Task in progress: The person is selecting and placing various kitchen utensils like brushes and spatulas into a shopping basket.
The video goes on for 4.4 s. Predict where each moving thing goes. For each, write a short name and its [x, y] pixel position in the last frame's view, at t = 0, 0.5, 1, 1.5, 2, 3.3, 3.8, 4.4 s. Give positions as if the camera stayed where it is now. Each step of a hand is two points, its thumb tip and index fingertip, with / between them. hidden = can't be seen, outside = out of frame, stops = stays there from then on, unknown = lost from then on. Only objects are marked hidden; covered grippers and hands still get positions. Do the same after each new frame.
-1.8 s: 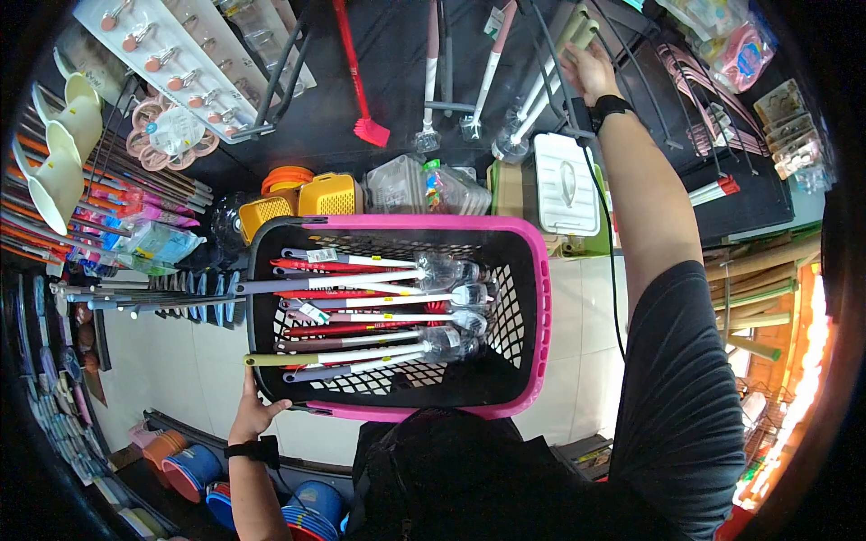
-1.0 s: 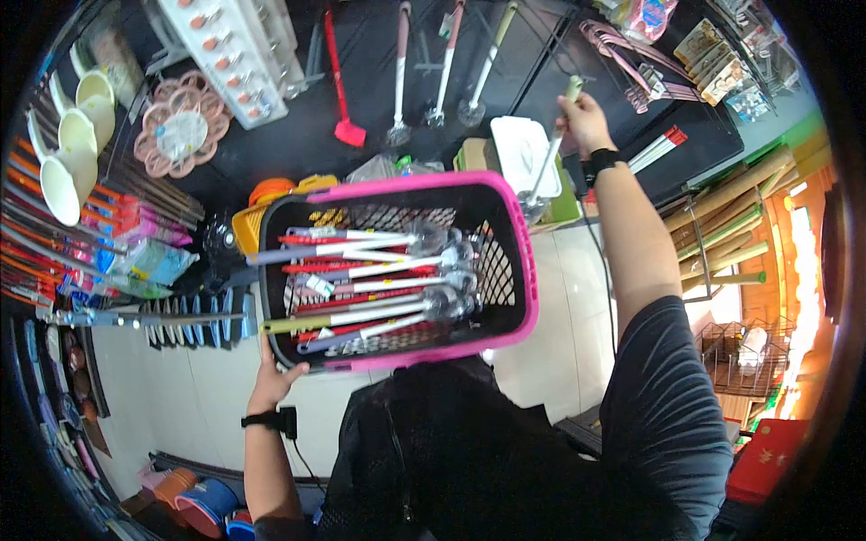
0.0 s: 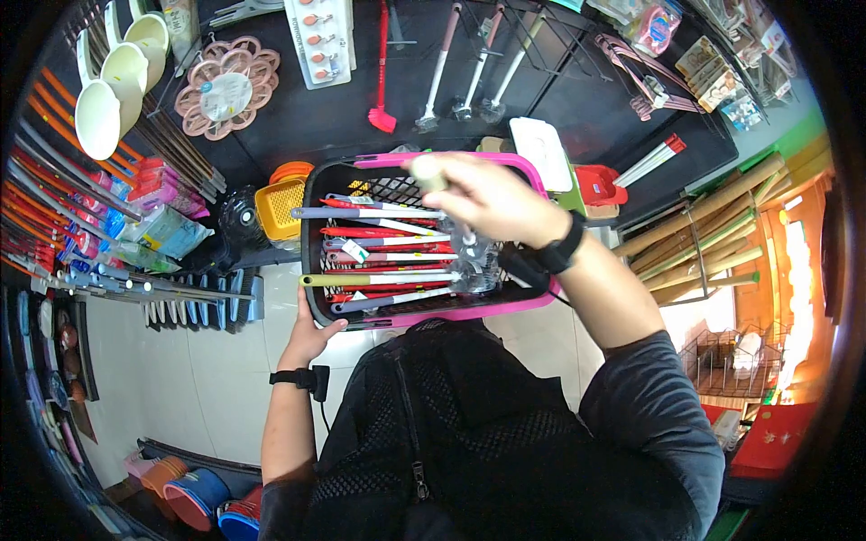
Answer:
round brush with sage green handle: [451, 219] [386, 241] stops
left hand: [344, 324]/[302, 281] [346, 324]/[301, 279] [345, 324]/[301, 279] [344, 324]/[298, 280] [340, 324]/[296, 286] [449, 381]/[441, 383] [435, 415]/[430, 416] [370, 365]/[371, 367]
right hand: [430, 203]/[414, 168] [328, 252]/[313, 234] [396, 240]/[389, 220] [552, 268]/[572, 244] [550, 272]/[559, 252] [584, 340]/[578, 344] [579, 337]/[575, 340] [565, 332]/[562, 334]

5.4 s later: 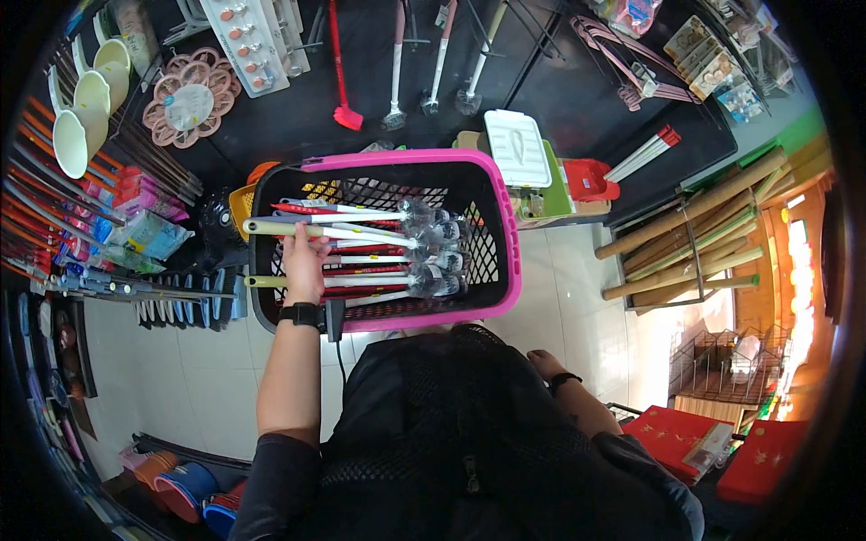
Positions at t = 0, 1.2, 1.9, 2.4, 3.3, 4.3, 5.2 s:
round brush with sage green handle: [345, 234] [623, 175] [528, 132] [507, 101] [489, 68] stops
round brush with yellow-green handle: [344, 281] [344, 281] [344, 281] [344, 281] [344, 281] [338, 277] [402, 261]
left hand: [296, 224]/[305, 221] [567, 239]/[564, 183] [461, 320]/[397, 311] [461, 322]/[401, 311] [464, 320]/[402, 313] [288, 266]/[293, 270] [395, 288]/[393, 253]
right hand: [528, 352]/[528, 353] [634, 176]/[639, 155] [532, 125]/[529, 117] [508, 89]/[506, 91] [496, 119]/[492, 121] [539, 320]/[542, 310] [453, 289]/[443, 243]

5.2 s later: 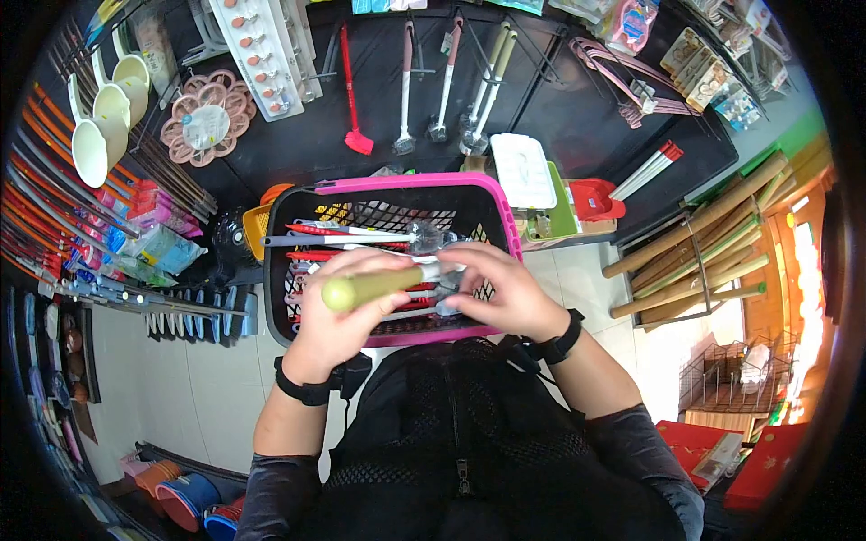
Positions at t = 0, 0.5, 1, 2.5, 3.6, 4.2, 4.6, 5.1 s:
round brush with yellow-green handle: [410, 277] [547, 221] [544, 171] [507, 116] [502, 109] stops
left hand: [403, 299]/[402, 267] [382, 305]/[348, 239] [344, 343]/[284, 305] [357, 352]/[302, 308] [357, 348]/[305, 311] unknown
right hand: [457, 302]/[447, 259] [532, 217]/[534, 198] [542, 164]/[543, 163] [504, 95]/[507, 108] [567, 169]/[551, 139] [491, 311]/[505, 269] [488, 311]/[503, 271] [488, 304]/[503, 271]

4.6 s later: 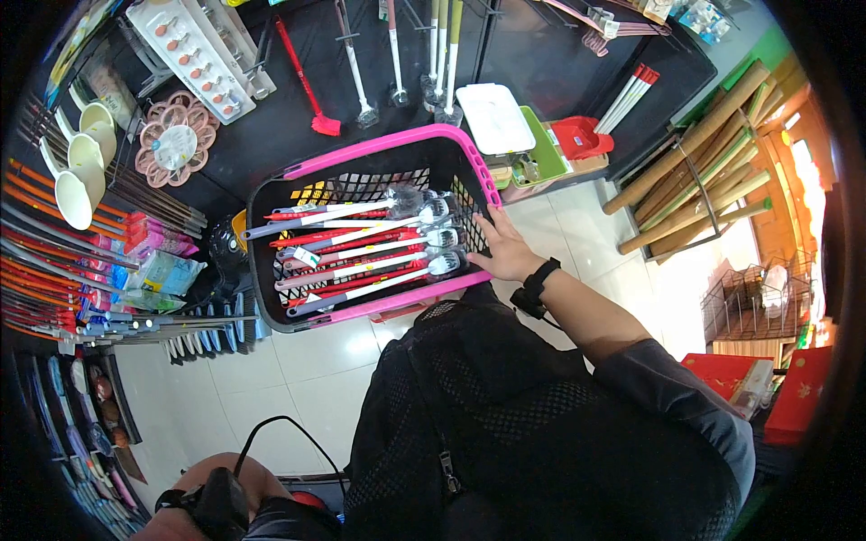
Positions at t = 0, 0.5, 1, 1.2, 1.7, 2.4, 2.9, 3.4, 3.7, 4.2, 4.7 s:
round brush with purple handle: [334, 215] [334, 215] [334, 215] [334, 215] [334, 215] [318, 219] [381, 124] [509, 83] [489, 97] [476, 70] [457, 58]

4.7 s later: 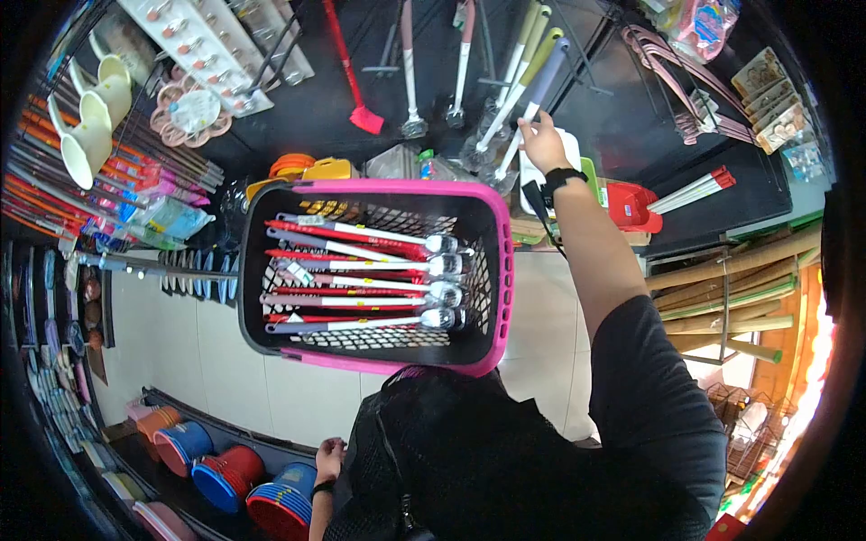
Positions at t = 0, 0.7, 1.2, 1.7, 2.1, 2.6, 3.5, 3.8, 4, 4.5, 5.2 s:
small-headed purple brush with tag: [359, 323] [359, 323] [359, 323] [362, 324] [362, 328] [358, 335] [315, 360] [333, 387] [351, 359] [509, 283] [535, 210]
left hand: [339, 440]/[339, 439] [275, 329]/[279, 318] [318, 313]/[313, 298] [323, 327]/[324, 304] [313, 340]/[314, 331] [309, 351]/[310, 337] [250, 386]/[252, 367] [243, 425]/[239, 402] [175, 442]/[147, 417] [193, 365]/[172, 321] [245, 369]/[240, 350]
right hand: [522, 122]/[535, 118] [520, 319]/[533, 302] [545, 369]/[560, 361] [543, 374]/[555, 368] [542, 372]/[553, 366] [537, 354]/[546, 341] [345, 403]/[326, 368] [317, 394]/[297, 368] [348, 383]/[322, 358] [473, 309]/[498, 248] [529, 194]/[535, 180]

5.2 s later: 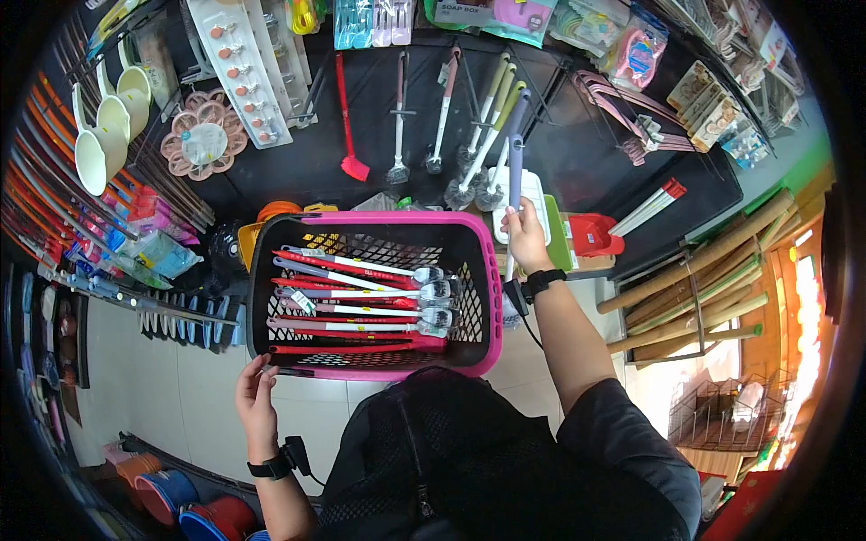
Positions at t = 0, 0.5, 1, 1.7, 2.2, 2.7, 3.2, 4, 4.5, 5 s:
small-headed purple brush with tag: [513, 223] [489, 197] [476, 178] [442, 150] [455, 128] [444, 139] stops
small-headed brush with pink handle: [355, 326] [355, 326] [355, 326] [355, 326] [355, 326] [355, 326] [355, 326] [361, 326] [350, 311] [313, 316]
left hand: [266, 374]/[260, 357] [285, 378]/[281, 362] [296, 390]/[290, 375] [303, 409]/[295, 397] [308, 419]/[301, 408] [297, 398]/[291, 386] [321, 316]/[320, 306] [351, 314]/[345, 307] [335, 314]/[333, 311] [305, 314]/[309, 309]
right hand: [507, 210]/[511, 200] [483, 189]/[485, 179] [468, 176]/[471, 167] [442, 141]/[447, 138] [452, 114]/[460, 115] [466, 211]/[477, 196] [530, 316]/[545, 295] [567, 358]/[581, 342] [542, 335]/[554, 316] [399, 339]/[391, 313]

